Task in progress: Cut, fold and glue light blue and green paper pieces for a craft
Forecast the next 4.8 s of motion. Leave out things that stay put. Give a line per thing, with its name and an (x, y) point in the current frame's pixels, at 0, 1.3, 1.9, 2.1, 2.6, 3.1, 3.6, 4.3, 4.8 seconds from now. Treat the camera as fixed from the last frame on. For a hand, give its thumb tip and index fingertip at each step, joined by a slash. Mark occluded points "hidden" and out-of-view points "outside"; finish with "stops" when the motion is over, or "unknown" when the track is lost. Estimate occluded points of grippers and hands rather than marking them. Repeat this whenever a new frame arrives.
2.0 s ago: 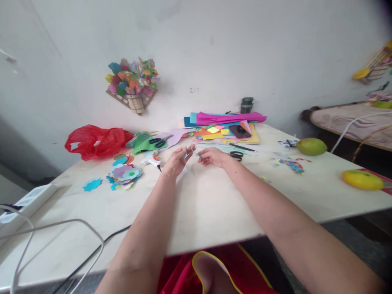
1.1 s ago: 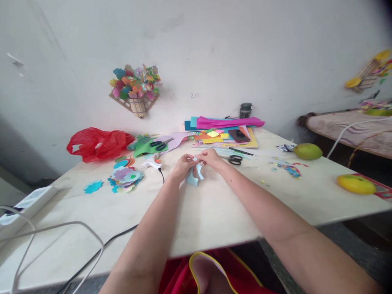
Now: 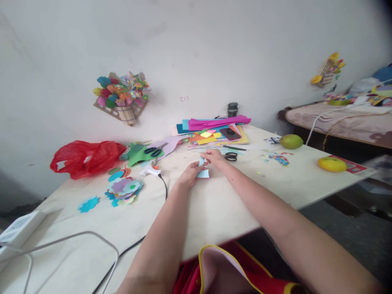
light blue paper piece: (203, 169) (193, 161) (199, 162) (197, 162) (201, 162) (248, 144) stops
left hand: (207, 165)/(206, 165) (192, 155)/(195, 158) (201, 157)/(199, 159) (201, 158)/(197, 164) (201, 159)/(198, 164) (196, 160)/(196, 162) (187, 159)/(189, 162) (146, 153)/(148, 151) unknown
right hand: (200, 154)/(204, 159) (195, 161)/(194, 158) (200, 158)/(202, 162) (199, 156)/(200, 159) (204, 157)/(206, 159) (234, 141)/(234, 142) (202, 161)/(202, 164) (184, 162)/(185, 164) (158, 156)/(156, 155)

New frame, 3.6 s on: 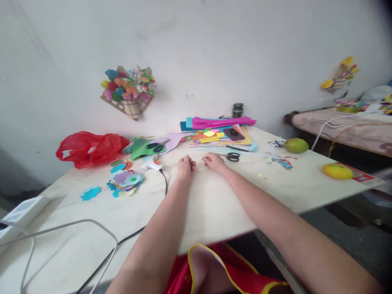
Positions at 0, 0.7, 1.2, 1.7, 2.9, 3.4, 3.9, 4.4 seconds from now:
green paper sheet: (142, 148) (142, 148) hidden hidden (165, 127) (189, 151) (190, 154) (190, 159)
left hand: (189, 156)/(191, 159) (149, 148)/(151, 145) unknown
right hand: (204, 159)/(203, 162) (185, 159)/(186, 161) (160, 151)/(158, 150) (158, 151)/(157, 151) (178, 132)/(177, 130) (202, 154)/(200, 152) (204, 158)/(203, 157) (205, 162)/(204, 159)

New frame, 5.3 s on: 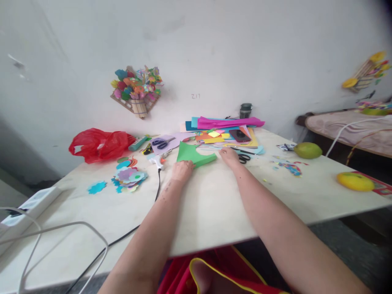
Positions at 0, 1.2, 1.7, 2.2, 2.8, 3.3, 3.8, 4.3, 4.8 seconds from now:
green paper sheet: (193, 156) (191, 155) (197, 143) (184, 149) (194, 136) (208, 149) (207, 163) (204, 161) (202, 161)
left hand: (194, 165)/(190, 167) (172, 148)/(172, 150) unknown
right hand: (219, 150)/(219, 151) (206, 158)/(206, 161) (211, 149)/(211, 153) (190, 163)/(185, 161) (201, 150)/(200, 150) (223, 139)/(213, 141) (214, 151)/(213, 153) (213, 153)/(207, 146) (212, 154)/(207, 151)

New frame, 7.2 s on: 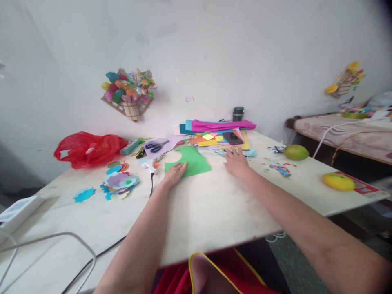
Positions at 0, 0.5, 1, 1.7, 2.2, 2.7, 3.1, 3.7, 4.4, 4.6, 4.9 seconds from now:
left hand: (187, 167)/(188, 163) (188, 170)/(190, 166) (194, 172)/(194, 171) (187, 160)/(185, 170) (189, 154)/(191, 149) (184, 152)/(192, 148) (184, 152)/(192, 149) (188, 155)/(191, 150) (188, 154)/(195, 156) (189, 155)/(195, 155) (190, 157)/(196, 157)
right hand: (221, 164)/(219, 156) (210, 169)/(203, 168) unknown

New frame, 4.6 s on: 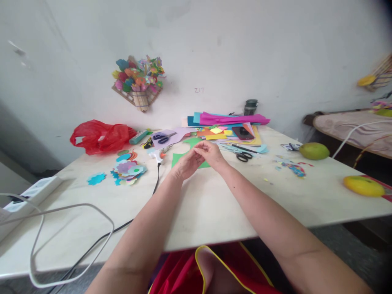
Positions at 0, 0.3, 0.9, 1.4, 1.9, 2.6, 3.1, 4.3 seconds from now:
green paper sheet: (192, 153) (192, 153) (192, 153) (192, 153) (192, 153) (200, 154) (197, 154) (197, 152)
left hand: (196, 147)/(202, 148) (197, 149)/(203, 149) (196, 147)/(202, 149) (197, 148)/(203, 145) (193, 145)/(200, 144) (196, 154)/(195, 158) (204, 167)/(204, 161) (203, 165)/(201, 165)
right hand: (194, 149)/(195, 148) (194, 150)/(195, 151) (196, 148)/(197, 149) (195, 149)/(197, 152) (196, 150)/(199, 151) (228, 139)/(229, 141) (213, 161)/(212, 153) (206, 164)/(206, 164)

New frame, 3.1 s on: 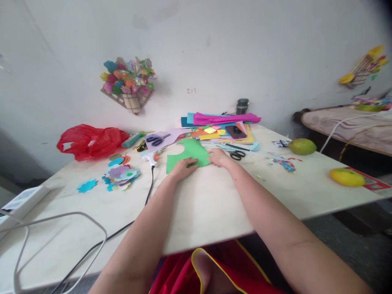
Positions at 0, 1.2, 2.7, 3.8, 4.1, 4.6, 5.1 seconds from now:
left hand: (199, 168)/(199, 161) (198, 166)/(196, 166) (195, 168)/(192, 167) (194, 165)/(191, 162) (194, 165)/(191, 159) (198, 163)/(195, 157) (199, 165)/(196, 157)
right hand: (208, 161)/(206, 153) (201, 164)/(200, 164) (200, 164)/(203, 166) (196, 166)/(202, 166) (201, 166)/(203, 165) (203, 165)/(204, 164) (207, 165)/(207, 165)

